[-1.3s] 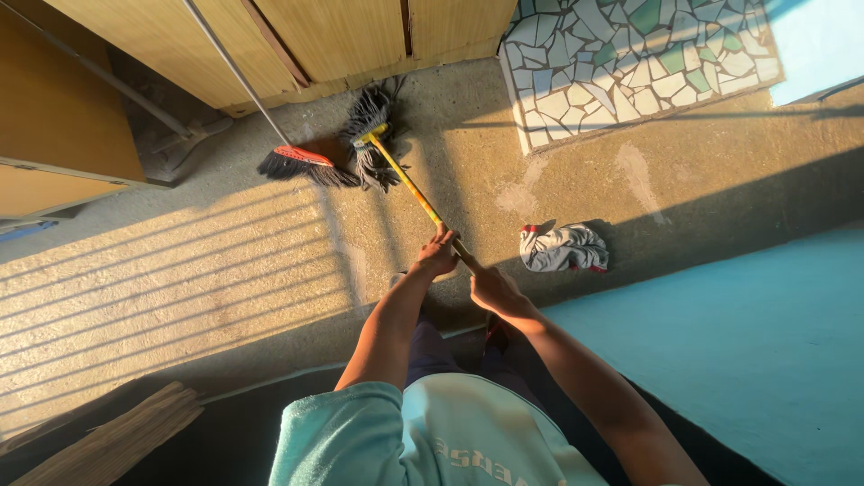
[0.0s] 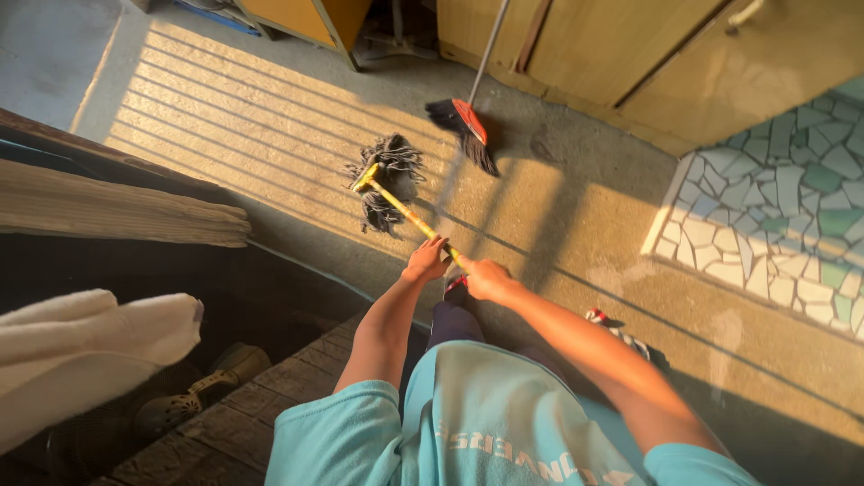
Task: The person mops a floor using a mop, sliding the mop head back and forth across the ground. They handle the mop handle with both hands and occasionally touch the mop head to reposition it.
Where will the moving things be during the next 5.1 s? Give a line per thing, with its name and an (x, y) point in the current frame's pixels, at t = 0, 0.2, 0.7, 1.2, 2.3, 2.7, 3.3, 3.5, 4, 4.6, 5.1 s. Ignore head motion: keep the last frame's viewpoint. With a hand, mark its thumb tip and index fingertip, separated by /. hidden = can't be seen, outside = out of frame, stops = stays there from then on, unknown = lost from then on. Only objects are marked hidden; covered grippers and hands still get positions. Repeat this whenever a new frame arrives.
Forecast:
string mop with yellow handle: (396, 204) (381, 199) (400, 204) (447, 225) (325, 224) (402, 222) (451, 203) (427, 195) (363, 159) (394, 180) (417, 214)
left hand: (454, 258)/(450, 235) (444, 258)/(433, 230) (471, 260)/(467, 234) (522, 259)/(518, 246) (404, 251)/(397, 235) (485, 254)/(493, 242) (511, 271)/(512, 257) (490, 260)/(491, 247) (419, 219)/(417, 196) (463, 242)/(463, 223) (497, 259)/(495, 252)
right hand: (473, 281)/(458, 256) (457, 280)/(442, 252) (493, 275)/(480, 250) (565, 281)/(536, 260) (418, 265)/(405, 251) (508, 271)/(497, 254) (528, 291)/(524, 269) (501, 281)/(495, 263) (428, 229)/(421, 212) (483, 258)/(477, 240) (524, 278)/(501, 255)

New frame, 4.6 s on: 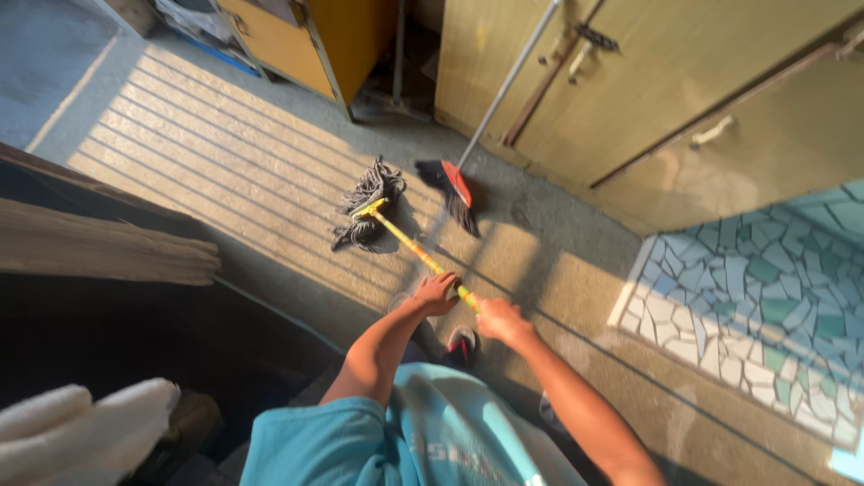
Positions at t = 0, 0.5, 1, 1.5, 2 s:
string mop with yellow handle: (398, 234) (418, 269) (350, 268) (410, 273) (416, 283)
left hand: (460, 300)/(461, 281) (492, 320)/(491, 312) (416, 303)/(411, 285) (485, 311)/(487, 293) (493, 320)/(490, 310)
right hand: (481, 319)/(475, 300) (522, 344)/(500, 318) (430, 324)/(416, 304) (522, 319)/(503, 303) (524, 337)/(519, 321)

